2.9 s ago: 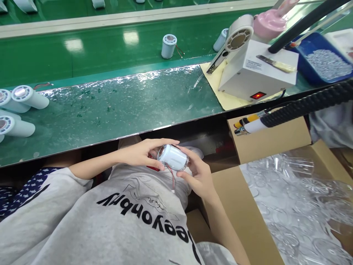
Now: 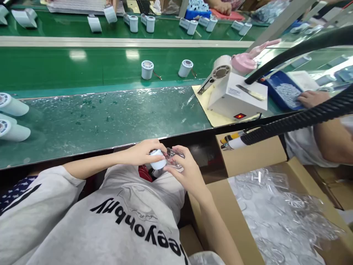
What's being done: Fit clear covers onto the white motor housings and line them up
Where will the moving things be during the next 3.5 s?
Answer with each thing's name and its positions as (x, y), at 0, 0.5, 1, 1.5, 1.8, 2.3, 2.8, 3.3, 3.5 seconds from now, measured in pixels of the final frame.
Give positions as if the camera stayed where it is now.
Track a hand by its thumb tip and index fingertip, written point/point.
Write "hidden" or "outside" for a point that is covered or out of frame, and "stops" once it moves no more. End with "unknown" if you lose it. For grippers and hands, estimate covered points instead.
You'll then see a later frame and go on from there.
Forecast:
white motor housing: (158, 159) (164, 161) (165, 163) (167, 166) (167, 168) (167, 169) (167, 170) (166, 175) (166, 177)
clear plastic cover: (174, 158) (171, 163) (173, 166) (174, 169) (176, 171) (175, 172) (175, 173) (174, 179) (174, 180)
left hand: (165, 158)/(167, 157) (162, 176)/(173, 155) (161, 178)/(175, 153) (161, 182)/(177, 157) (160, 183)/(177, 159) (160, 183)/(177, 161) (159, 184)/(178, 162) (157, 189)/(179, 166) (156, 188)/(179, 168)
right hand: (165, 165)/(167, 165) (177, 157)/(177, 169) (170, 175)/(173, 162) (171, 180)/(175, 165) (173, 178)/(176, 163) (178, 169)/(175, 163) (183, 162)/(172, 168) (183, 173)/(175, 171) (185, 172)/(174, 173)

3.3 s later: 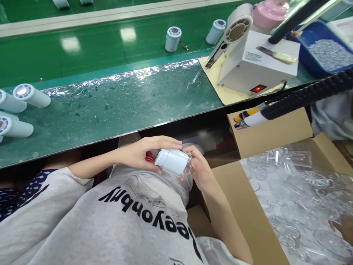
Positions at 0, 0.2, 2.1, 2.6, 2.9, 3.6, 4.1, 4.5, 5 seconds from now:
white motor housing: (172, 160) (172, 162) (124, 41) (132, 46) stops
white motor housing: (32, 96) (32, 96) hidden (48, 106) (51, 103) (160, 141) (168, 145) (168, 145) (167, 149)
clear plastic cover: (181, 164) (181, 165) (126, 42) (133, 45) stops
clear plastic cover: hidden hidden hidden hidden hidden (179, 142) (177, 148) (178, 149) (179, 152)
left hand: (162, 175)/(185, 150) (162, 174)/(185, 152) (140, 33)/(122, 33) (49, 79)/(31, 81) (62, 99)/(46, 96) (169, 141)/(170, 142) (168, 161)/(177, 141) (167, 154)/(176, 135) (162, 166)/(180, 140)
right hand: (190, 157)/(181, 156) (192, 155)/(180, 158) (262, 161)/(265, 161) unknown

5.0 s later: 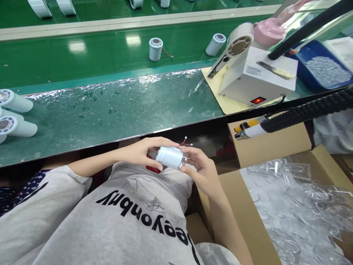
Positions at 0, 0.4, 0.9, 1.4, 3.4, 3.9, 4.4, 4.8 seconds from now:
white motor housing: (169, 157) (169, 157) (169, 159) (171, 159) (140, 50) stops
white motor housing: hidden hidden (38, 95) (38, 95) hidden outside (126, 125) (162, 155)
clear plastic cover: (181, 160) (179, 160) (180, 163) (179, 162) (140, 53) stops
left hand: (163, 173)/(181, 147) (163, 171)/(181, 148) (162, 171)/(181, 150) (165, 170)/(180, 150) (120, 73)/(110, 55) (51, 91)/(32, 96) (133, 112)/(136, 125) (171, 155)/(169, 154)
right hand: (177, 166)/(179, 152) (182, 160)/(180, 151) (185, 152)/(177, 155) (190, 148)/(172, 158) (256, 170)/(254, 162) unknown

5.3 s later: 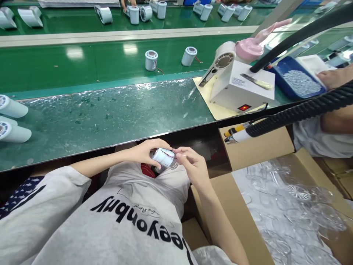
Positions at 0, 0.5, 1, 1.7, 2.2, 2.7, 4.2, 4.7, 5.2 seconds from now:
white motor housing: (164, 157) (168, 157) (167, 161) (167, 162) (167, 164) (168, 162) (133, 58) (139, 60) (139, 60)
white motor housing: hidden hidden (45, 99) (45, 99) (45, 99) (45, 99) hidden hidden (79, 113)
clear plastic cover: (172, 160) (175, 161) (177, 165) (177, 165) (176, 167) (174, 164) (133, 60) (139, 62) (139, 62)
left hand: (162, 171)/(172, 151) (166, 170)/(175, 148) (163, 178)/(178, 151) (162, 178)/(178, 153) (161, 179)/(179, 155) (165, 174)/(174, 152) (144, 65)/(130, 52) (61, 85)/(41, 83) (93, 102)/(100, 114)
right hand: (176, 153)/(176, 164) (173, 170)/(174, 158) (172, 175)/(176, 157) (178, 163)/(174, 158) (184, 158)/(171, 165) (183, 174)/(174, 156) (261, 176)/(262, 180) unknown

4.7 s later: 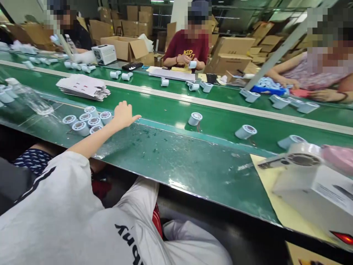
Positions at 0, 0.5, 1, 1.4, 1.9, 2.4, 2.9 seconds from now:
white motor housing: hidden (151, 145) (203, 216) (206, 230) (206, 233) (206, 238) (205, 239)
clear plastic cover: hidden hidden (210, 230) (210, 236) (210, 243) (213, 249) (212, 252)
left hand: (142, 116)/(132, 110) (156, 135)/(153, 143) (202, 228)/(206, 212) (191, 240)/(212, 223) (191, 245)/(217, 226) (187, 246)/(220, 232) (187, 247)/(218, 235)

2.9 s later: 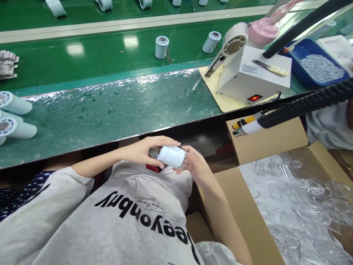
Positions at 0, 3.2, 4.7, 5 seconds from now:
white motor housing: (172, 156) (150, 51) stops
white motor housing: hidden (101, 125) (169, 151) (170, 151)
clear plastic cover: (181, 160) (150, 53) stops
left hand: (165, 170)/(183, 147) (99, 120)/(103, 122) (164, 166)/(179, 140) (163, 165)/(178, 138)
right hand: (186, 150)/(178, 151) (179, 158)/(172, 146) (174, 163)/(177, 147) (176, 160)/(178, 146)

